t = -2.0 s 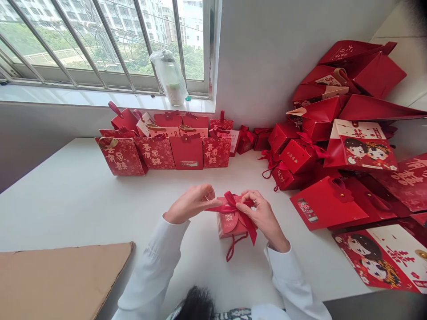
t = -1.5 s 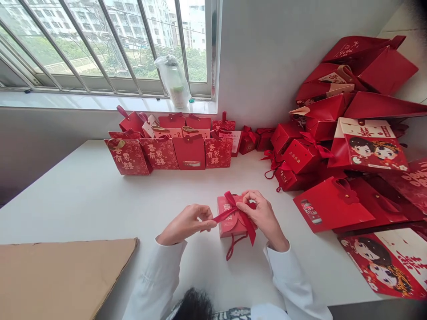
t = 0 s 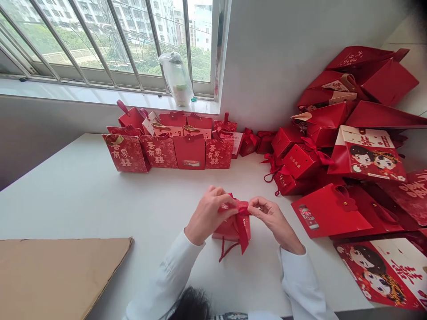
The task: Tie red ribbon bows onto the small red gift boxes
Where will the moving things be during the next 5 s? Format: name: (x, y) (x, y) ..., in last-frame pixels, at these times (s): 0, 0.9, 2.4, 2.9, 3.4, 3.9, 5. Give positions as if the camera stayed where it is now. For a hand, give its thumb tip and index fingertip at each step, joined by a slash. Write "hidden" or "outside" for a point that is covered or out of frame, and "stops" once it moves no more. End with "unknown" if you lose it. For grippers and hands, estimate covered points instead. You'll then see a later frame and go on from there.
left hand: (236, 208)/(233, 211) (238, 210)/(236, 214) (229, 196)/(229, 205) (235, 197)/(235, 205) (223, 192)/(235, 197) (219, 192)/(233, 197) (229, 202)/(225, 200)
right hand: (249, 206)/(250, 212) (247, 201)/(252, 214) (234, 211)/(233, 212) (235, 211)/(233, 212) (235, 211)/(235, 213) (234, 211)/(234, 213) (248, 225)/(247, 223)

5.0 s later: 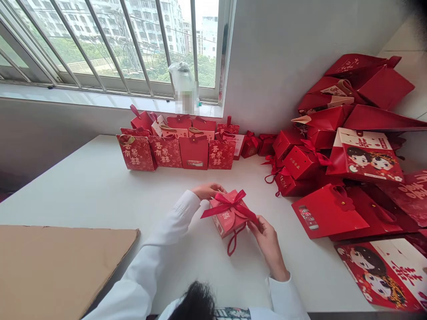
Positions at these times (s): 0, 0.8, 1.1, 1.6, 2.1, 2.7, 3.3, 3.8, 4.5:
small patterned red gift box with bow and cord handles: (229, 214) (229, 217) (230, 216) (239, 213) (238, 217) (231, 216) stops
right hand: (248, 221)/(247, 220) (263, 227)/(264, 215) (288, 230)/(281, 211) (265, 195)/(268, 175) (238, 195)/(244, 180) (244, 193)/(249, 179) (250, 200)/(242, 194) (246, 212)/(235, 202) (244, 211)/(230, 200)

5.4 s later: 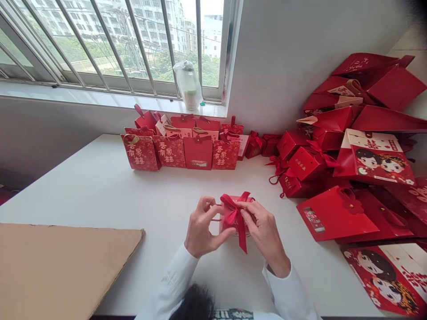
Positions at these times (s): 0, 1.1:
left hand: (232, 223)/(225, 216) (231, 195)/(235, 188)
right hand: (245, 209)/(234, 205) (258, 205)/(255, 184)

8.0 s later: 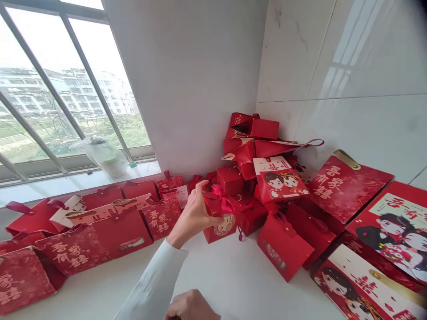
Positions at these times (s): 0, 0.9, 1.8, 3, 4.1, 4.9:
small plain red gift box with petal lid: (220, 219) (184, 285) (178, 297) (175, 299) (182, 292) (180, 292)
red satin ribbon: (223, 203) (185, 270) (181, 282) (176, 276) (183, 279) (188, 277)
left hand: (223, 217)/(211, 183) (168, 292)/(158, 273) (164, 260)/(172, 245) (157, 291)/(161, 286) (176, 266)/(168, 282) (171, 267)/(176, 267)

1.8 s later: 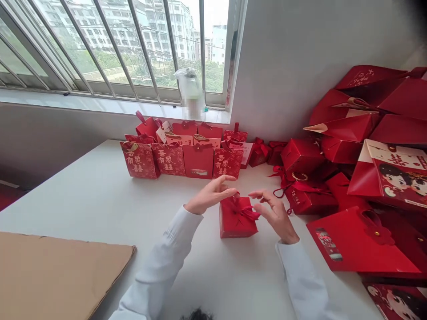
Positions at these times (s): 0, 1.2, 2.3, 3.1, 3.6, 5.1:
red satin ribbon: (242, 211) (238, 205) (239, 209) (245, 210) (248, 204) (240, 212)
left hand: (238, 189)/(239, 182) (230, 206)/(227, 205) (238, 198)/(230, 205) (235, 196)/(238, 198) (249, 203)/(245, 209) (233, 209)/(229, 213)
right hand: (253, 204)/(249, 199) (237, 196)/(242, 205) (251, 212)/(254, 217) (266, 197)/(262, 195) (256, 197)/(259, 205) (256, 209)/(261, 218)

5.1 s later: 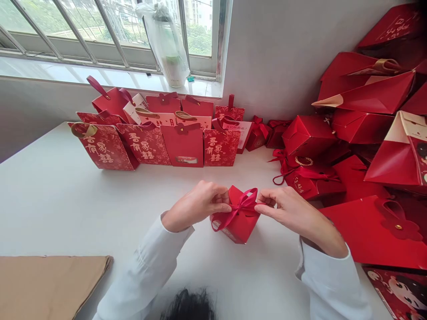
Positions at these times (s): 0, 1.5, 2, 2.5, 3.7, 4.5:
small plain red gift box with petal lid: (237, 216) hidden hidden (227, 203) (229, 207) (235, 209)
red satin ribbon: (238, 208) hidden hidden (223, 199) (234, 198) (235, 200)

